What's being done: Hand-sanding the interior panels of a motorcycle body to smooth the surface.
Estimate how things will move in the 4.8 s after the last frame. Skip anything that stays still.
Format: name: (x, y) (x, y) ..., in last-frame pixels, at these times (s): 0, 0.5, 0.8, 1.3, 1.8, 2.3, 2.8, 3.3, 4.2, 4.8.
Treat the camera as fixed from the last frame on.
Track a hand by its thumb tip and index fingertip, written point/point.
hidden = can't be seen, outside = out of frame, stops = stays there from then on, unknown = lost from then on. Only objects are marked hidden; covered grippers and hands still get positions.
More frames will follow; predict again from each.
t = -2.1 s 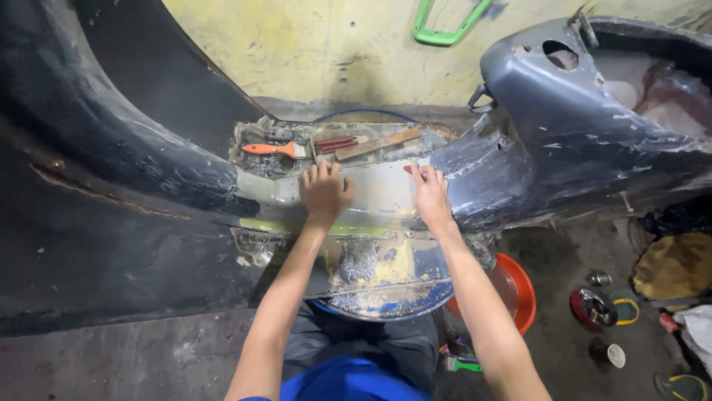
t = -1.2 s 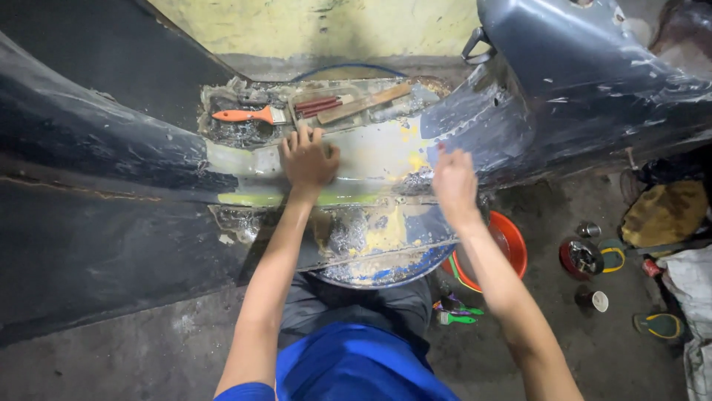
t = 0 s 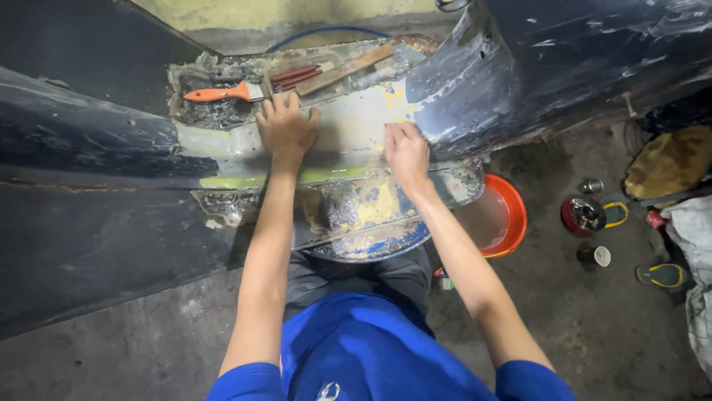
dark red sandpaper stick: hidden hidden hidden hidden (358, 122) (366, 132) hidden hidden (376, 133) (369, 143)
left hand: (312, 111)/(297, 110) (312, 111)/(298, 111) (312, 109)/(297, 111) (313, 100)/(296, 108) (311, 96)/(296, 111) (310, 99)/(298, 112) stops
right hand: (388, 132)/(387, 129) (391, 113)/(391, 117) (401, 108)/(407, 115) (380, 104)/(383, 111) (355, 122)/(357, 129) (363, 133)/(364, 137) (388, 134)/(392, 138) (378, 142)/(380, 149) (377, 139)/(377, 142) (366, 146)/(366, 152)

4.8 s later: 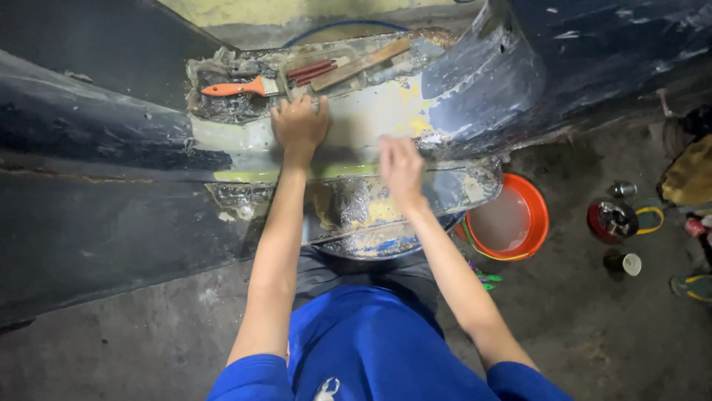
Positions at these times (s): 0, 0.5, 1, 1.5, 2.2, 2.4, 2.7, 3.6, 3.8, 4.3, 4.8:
dark red sandpaper stick: (385, 139) (363, 158) (397, 142) (478, 128) (510, 109) (471, 128) (478, 127) (522, 119) (523, 123) (463, 138) (451, 138)
right hand: (382, 142)/(381, 148) (359, 154)/(359, 157) (393, 145)/(395, 148) (478, 125)/(474, 137) (508, 109)/(504, 113) (473, 122)/(470, 139) (480, 121)/(487, 135) (520, 123)/(529, 110) (521, 122)/(526, 112) (466, 139)/(465, 146) (455, 148)/(451, 135)

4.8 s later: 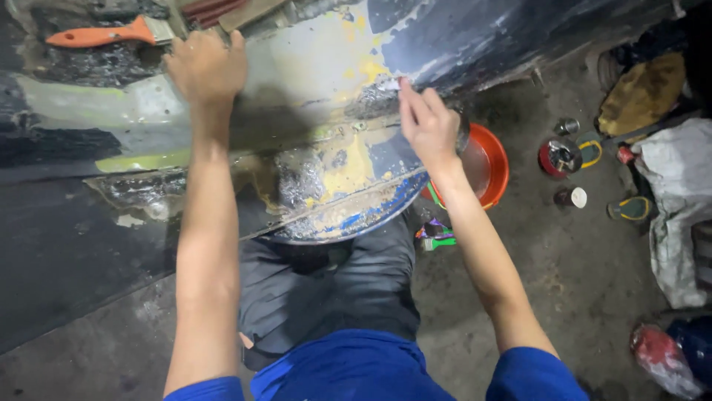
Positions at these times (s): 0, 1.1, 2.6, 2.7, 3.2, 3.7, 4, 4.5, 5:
dark red sandpaper stick: (403, 84) (407, 73) (313, 104) (287, 115) (287, 86) (313, 60) (328, 54) (351, 54) (380, 51)
left hand: (234, 33)/(211, 45) (234, 35)/(212, 47) (230, 29)/(214, 47) (229, 31)/(209, 46) (225, 34)/(208, 48) (274, 55)/(273, 36) (325, 60)/(326, 40) (342, 59)/(344, 49) (370, 57)/(369, 56)
right hand: (408, 96)/(403, 80) (409, 81)/(412, 68) (311, 115)/(312, 94) (302, 132)/(285, 109) (296, 95)/(281, 77) (372, 48)/(367, 33) (349, 99)/(343, 80) (307, 166)/(309, 160) (322, 179)/(332, 173)

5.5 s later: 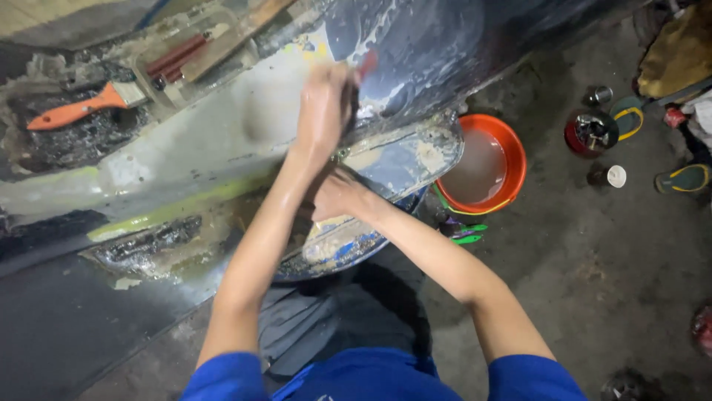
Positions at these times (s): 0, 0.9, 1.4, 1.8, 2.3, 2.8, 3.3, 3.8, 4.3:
dark red sandpaper stick: (365, 65) (362, 59) (363, 44) (394, 68) (383, 40) (382, 20) (383, 8) (389, 21) (401, 37)
left hand: (347, 80)/(359, 91) (349, 87)/(358, 77) (353, 58)/(349, 60) (373, 92)/(384, 85) (371, 57)/(368, 55) (378, 30)/(371, 34) (380, 18)/(369, 25) (382, 34)/(377, 43) (391, 54)/(386, 54)
right hand: (298, 208)/(309, 195) (300, 210)/(303, 198) (295, 212)/(300, 195) (307, 210)/(283, 169) (294, 208)/(303, 195) (298, 204)/(297, 186) (295, 202)/(290, 178) (298, 209)/(287, 172) (297, 204)/(283, 171)

